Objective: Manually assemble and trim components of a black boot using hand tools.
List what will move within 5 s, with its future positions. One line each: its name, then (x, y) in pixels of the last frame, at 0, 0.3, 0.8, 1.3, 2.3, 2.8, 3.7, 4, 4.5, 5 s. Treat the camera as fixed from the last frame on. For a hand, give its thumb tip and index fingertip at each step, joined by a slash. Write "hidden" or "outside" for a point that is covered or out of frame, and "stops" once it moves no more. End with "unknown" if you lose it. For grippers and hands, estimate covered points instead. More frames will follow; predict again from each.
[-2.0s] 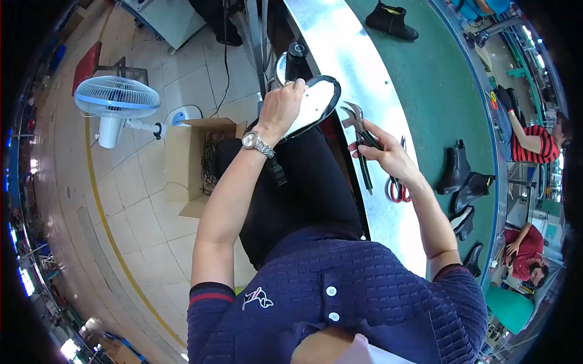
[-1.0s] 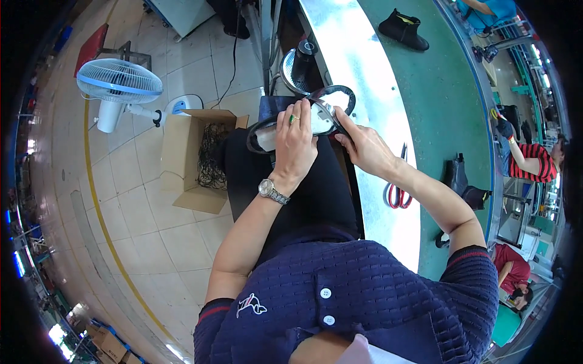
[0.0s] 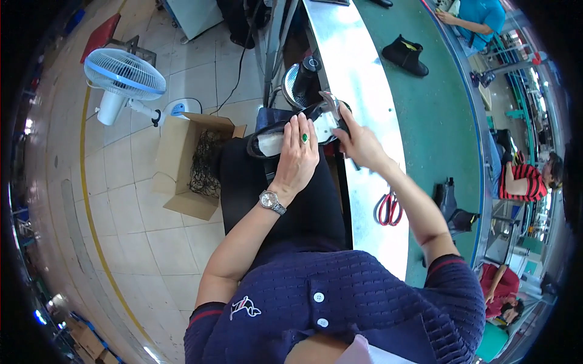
black ankle boot with white insole: (299, 131) (297, 130) (292, 133) (297, 128) (298, 129) (298, 131) (280, 179) (275, 181) stops
green-handled lasting pliers: (341, 123) (340, 120) (332, 113) (319, 154) (306, 131) (299, 136) (287, 195) (268, 179) (274, 158) (290, 194)
left hand: (306, 143)/(306, 120) (304, 144)/(304, 124) (308, 143)/(309, 127) (282, 126)/(281, 104) (288, 150)/(288, 130) (282, 157)/(259, 113) (248, 171)/(261, 156) (258, 169)/(253, 152) (264, 172)/(255, 151) (239, 187)/(258, 168)
right hand: (338, 131)/(339, 104) (338, 126)/(338, 102) (329, 135)/(327, 98) (312, 160)/(303, 141) (317, 146)/(307, 109) (301, 153)/(299, 118) (311, 197)/(268, 182) (288, 186)/(241, 168) (289, 162)/(255, 141) (320, 192)/(268, 200)

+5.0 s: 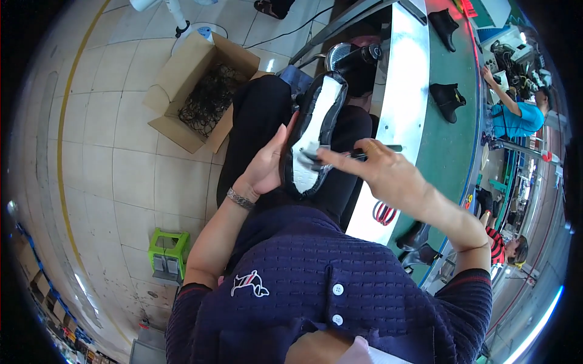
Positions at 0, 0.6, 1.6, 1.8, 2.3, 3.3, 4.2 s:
black ankle boot with white insole: (315, 134) (314, 136) (313, 135) (314, 136) (314, 132) (307, 137) (321, 171)
green-handled lasting pliers: (344, 157) (340, 142) (341, 166) (338, 168) (319, 169) (333, 101) (342, 205)
left hand: (282, 126)/(303, 116) (305, 141)/(295, 115) (286, 144)/(299, 126) (290, 145)/(299, 125) (309, 175)/(295, 135) (317, 131)/(307, 112) (326, 174)/(320, 133)
right hand: (368, 166)/(323, 151) (348, 160)/(321, 122) (354, 168)/(310, 161) (354, 169)/(304, 170) (334, 173)/(295, 147) (335, 117)/(318, 84) (340, 197)/(331, 211)

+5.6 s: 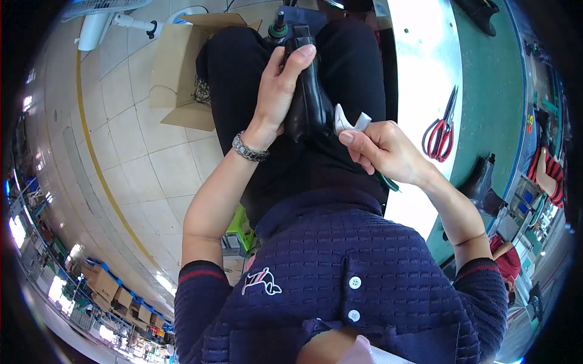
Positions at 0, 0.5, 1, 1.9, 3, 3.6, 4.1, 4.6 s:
black ankle boot with white insole: (308, 91) (307, 95) (313, 118) (312, 96) (322, 143) (360, 137) (385, 99) (373, 100)
green-handled lasting pliers: (359, 141) (353, 150) (362, 160) (424, 104) (437, 100) stops
left hand: (310, 47)/(306, 59) (306, 54)/(303, 66) (326, 89)/(315, 86) (303, 57)/(308, 63) (279, 93)/(317, 102) (241, 79)/(289, 59) (360, 109)/(331, 56) (342, 59)/(320, 39)
right hand: (339, 137)/(358, 163) (327, 153)/(353, 157) (335, 157)/(369, 184) (427, 102)/(431, 84) (332, 206)/(342, 154) (408, 155)/(396, 132) (427, 147)/(430, 92) (401, 160)/(418, 103)

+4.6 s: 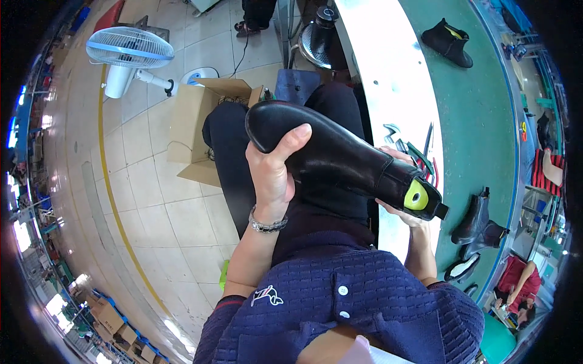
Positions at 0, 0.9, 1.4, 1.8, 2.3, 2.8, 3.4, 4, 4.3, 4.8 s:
black ankle boot with white insole: (339, 159) (399, 147) (408, 139) (406, 139) (395, 94) (359, 109) (387, 119) (478, 210) (478, 205) (478, 205)
black ankle boot with white insole: (446, 43) (446, 43) (446, 43) (446, 43) (446, 43) (446, 43) (446, 43) (446, 43) (446, 43) (459, 69)
left hand: (307, 132)/(292, 117) (384, 218)/(420, 197) (383, 209)/(420, 207) (375, 207)/(412, 210) (437, 86)/(421, 39) (345, 35)/(370, 50) (409, 198)/(437, 187) (376, 197)/(388, 183) (362, 192)/(371, 177) (329, 193)/(333, 172)
right hand: (374, 206)/(385, 153) (420, 105)/(392, 72) (438, 96)/(403, 69) (431, 112)/(401, 70) (390, 106)/(367, 97) (355, 149)/(340, 145) (420, 148)/(373, 148) (489, 209)/(496, 217) (457, 70)/(469, 69) (474, 60)/(472, 69)

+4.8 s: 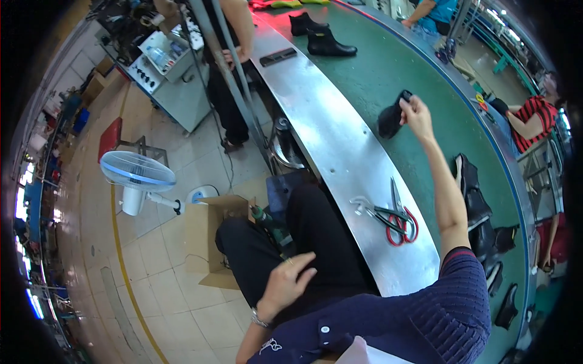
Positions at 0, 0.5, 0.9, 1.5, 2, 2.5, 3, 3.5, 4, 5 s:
black ankle boot with white insole: (394, 116) (307, 246) (291, 246) (257, 249) (264, 233) (263, 233) (270, 236) (273, 235) (269, 238) (266, 236)
green-handled lasting pliers: (378, 213) (378, 213) (378, 213) (376, 210) (289, 215) (265, 207) (260, 200) (232, 177) (254, 204) (345, 180)
thin black tie string: hidden hidden hidden (245, 236) (248, 221) (253, 220) (255, 221) (257, 220) (252, 223) (245, 221)
left hand: (314, 271)/(312, 255) (316, 281)/(285, 223) (304, 280)/(269, 236) (245, 243)/(249, 237) (251, 214)/(234, 200) (237, 206)/(235, 198) (241, 214)/(241, 201) (241, 215)/(241, 201) (236, 209)/(233, 203) (238, 231)/(220, 216)
right hand: (400, 100)/(403, 109) (296, 205)/(313, 217) (298, 200)/(291, 192) (380, 212)/(383, 199) (296, 225)/(290, 200) (271, 217)/(267, 193) (284, 208)/(265, 187) (256, 196)/(230, 161) (274, 213)/(249, 188) (347, 194)/(352, 168)

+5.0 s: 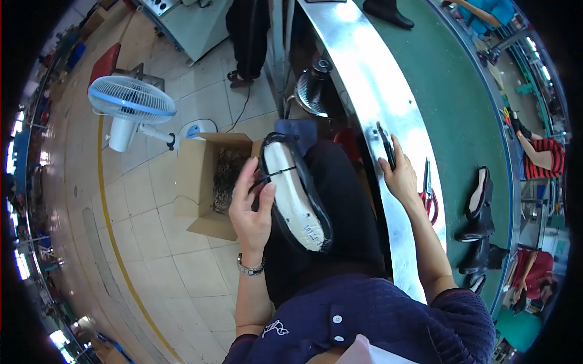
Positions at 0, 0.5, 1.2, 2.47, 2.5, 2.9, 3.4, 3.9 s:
black ankle boot with white insole: (295, 192) (297, 191) (298, 189) (290, 193) (290, 193) (297, 190) (313, 130) (321, 127)
green-handled lasting pliers: (387, 147) (390, 163) (390, 163) (390, 163) (390, 163) (390, 163) (398, 163) (366, 125)
red-handled scissors: (428, 196) (425, 205) (330, 230) (418, 194) (422, 194) (430, 199) stops
thin black tie string: (281, 172) (277, 173) (284, 170) (179, 193) (182, 193) hidden hidden hidden
left hand: (271, 183)/(248, 160) (280, 175)/(275, 167) (274, 178)/(273, 174) (178, 194)/(173, 194) (184, 196)/(177, 195) (311, 186)/(312, 159) (332, 108)/(326, 99) (331, 152)/(307, 99)
right hand: (383, 162)/(395, 137) (421, 216)/(430, 208) (345, 215)/(334, 244) (410, 202)/(416, 194) (415, 203)/(424, 196) (408, 179)/(414, 169) (391, 157)/(395, 145) (363, 140)/(347, 109)

